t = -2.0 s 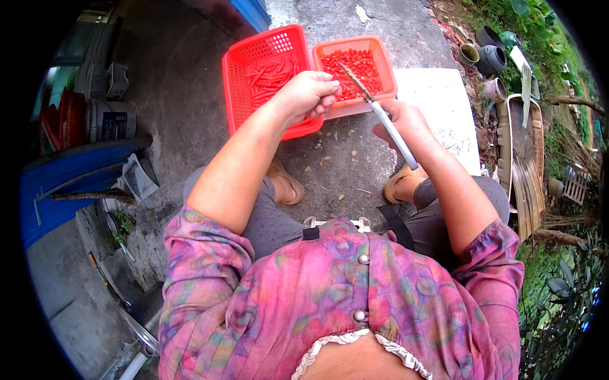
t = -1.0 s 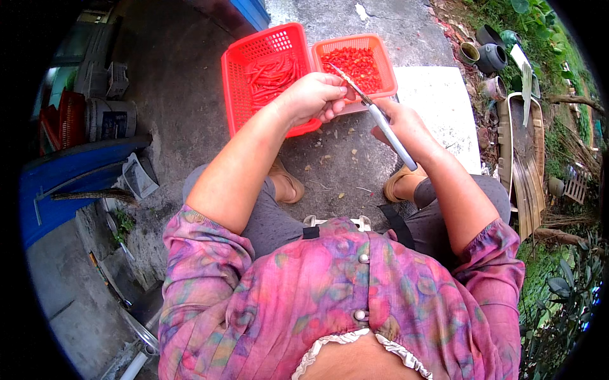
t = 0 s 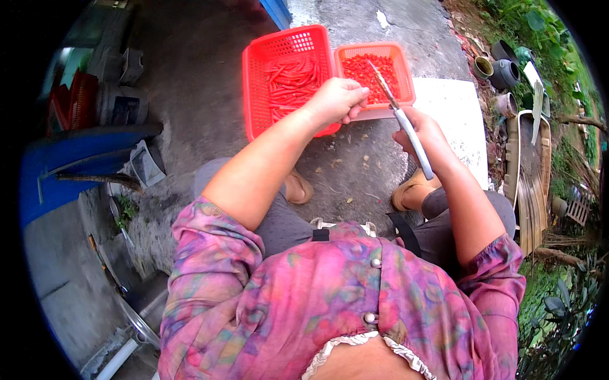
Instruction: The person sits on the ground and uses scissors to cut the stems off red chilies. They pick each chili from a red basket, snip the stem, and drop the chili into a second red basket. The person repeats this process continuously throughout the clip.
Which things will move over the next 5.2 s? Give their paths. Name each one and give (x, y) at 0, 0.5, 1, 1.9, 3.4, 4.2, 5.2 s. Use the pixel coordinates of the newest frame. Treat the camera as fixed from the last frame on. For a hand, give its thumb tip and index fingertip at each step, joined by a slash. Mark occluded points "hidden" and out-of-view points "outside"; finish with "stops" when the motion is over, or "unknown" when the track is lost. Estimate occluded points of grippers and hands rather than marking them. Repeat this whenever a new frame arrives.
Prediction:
bunch of red chilies: hidden hidden hidden (303, 66) (364, 89) (361, 94) (366, 92)
left hand: (368, 90)/(364, 105) (367, 88)/(361, 100) (277, 81)/(279, 77) (302, 58)/(305, 61) (363, 89)/(363, 94) (359, 93)/(361, 100) (366, 89)/(363, 102)

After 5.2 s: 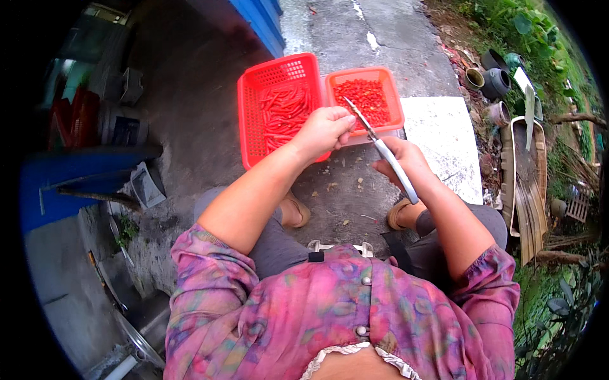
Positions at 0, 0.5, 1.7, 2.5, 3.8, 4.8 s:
scissors with gray-white handles: (380, 145) (382, 145) (385, 139) (389, 125) (389, 133) (385, 137)
large red plastic basket: (282, 110) (282, 110) (279, 113) (249, 95) (280, 112) (280, 112)
left hand: (354, 117)/(351, 130) (356, 115)/(355, 129) (251, 123)/(247, 121) (222, 128)/(222, 112) (306, 147)/(300, 140) (292, 136)/(287, 136)
right hand: (376, 168)/(377, 152) (375, 166)/(373, 149) (376, 159)/(377, 143) (376, 142)/(381, 135) (379, 152)/(380, 138) (376, 157)/(379, 144)

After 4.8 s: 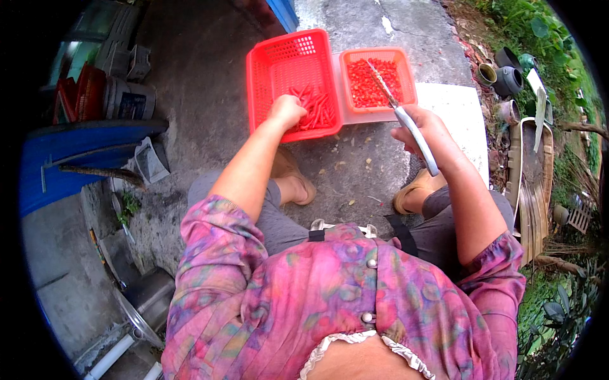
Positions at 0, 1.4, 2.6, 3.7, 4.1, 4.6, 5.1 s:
bunch of red chilies: (300, 104) (364, 80) (364, 82) (364, 85) (363, 83) (359, 82) (366, 89)
left hand: (304, 109)/(299, 110) (359, 90)/(360, 96) (361, 89)/(363, 95) (364, 89)/(364, 99) (363, 88)/(366, 94) (361, 86)/(362, 94) (367, 92)/(369, 98)

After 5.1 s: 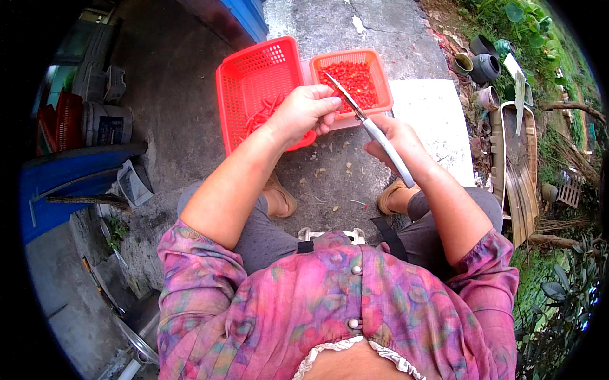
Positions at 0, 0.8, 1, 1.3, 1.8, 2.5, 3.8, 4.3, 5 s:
left hand: (337, 100)/(339, 106) (332, 97)/(335, 107) (332, 95)/(333, 106) (337, 96)/(334, 111) (338, 99)/(336, 110) (256, 107)/(253, 99) (266, 109)/(260, 103) (277, 110)/(266, 112) (271, 112)/(266, 111)

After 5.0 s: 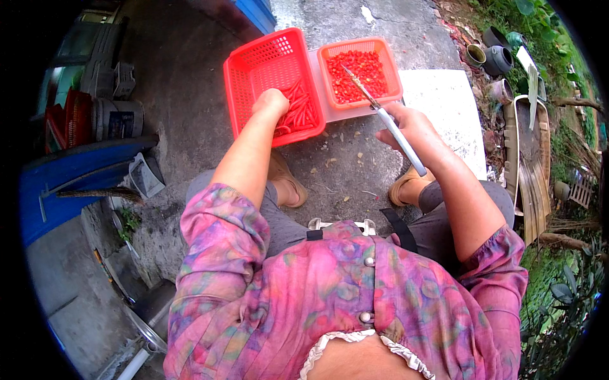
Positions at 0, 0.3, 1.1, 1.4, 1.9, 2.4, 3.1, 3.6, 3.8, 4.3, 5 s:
bunch of red chilies: (284, 105) (279, 109) (307, 77) (323, 83) (335, 84) (340, 90) (339, 85) (339, 92) stops
left hand: (281, 102)/(275, 101) (283, 104)/(271, 103) (303, 82)/(309, 86) (317, 89)/(331, 90) (330, 89)/(343, 92) (337, 98)/(340, 108) (334, 91)/(337, 101) (337, 95)/(338, 106) (336, 95)/(336, 106) (341, 93)/(342, 104) (340, 91)/(344, 101)
right hand: (381, 136)/(383, 121) (380, 135)/(385, 123) (369, 140)/(365, 116) (367, 140)/(363, 111) (371, 132)/(369, 108) (372, 133)/(370, 107) (379, 133)/(374, 108) (381, 136)/(377, 123) stops

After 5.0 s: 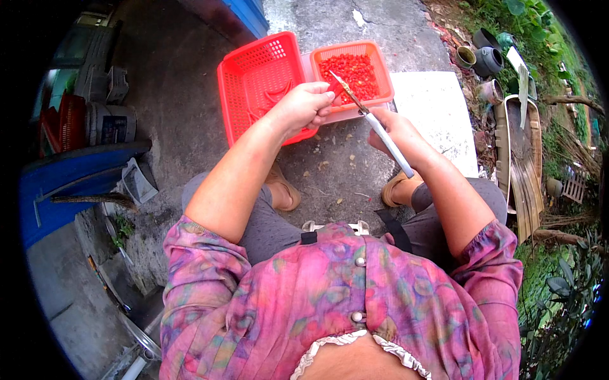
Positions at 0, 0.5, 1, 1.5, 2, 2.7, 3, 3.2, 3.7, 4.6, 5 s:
scissors with gray-white handles: (372, 120) (372, 120) (371, 120) (371, 122) (375, 118) (373, 119) (375, 118) (373, 120) (376, 116) (383, 113) (384, 116)
left hand: (333, 94)/(336, 103) (330, 93)/(333, 103) (337, 95)/(339, 107) (337, 97)/(341, 104) (332, 92)/(333, 103) (335, 94)/(336, 105) (333, 93)/(334, 104) (334, 91)/(338, 100) (334, 93)/(336, 104) (266, 87)/(266, 84) (270, 109)/(268, 103)

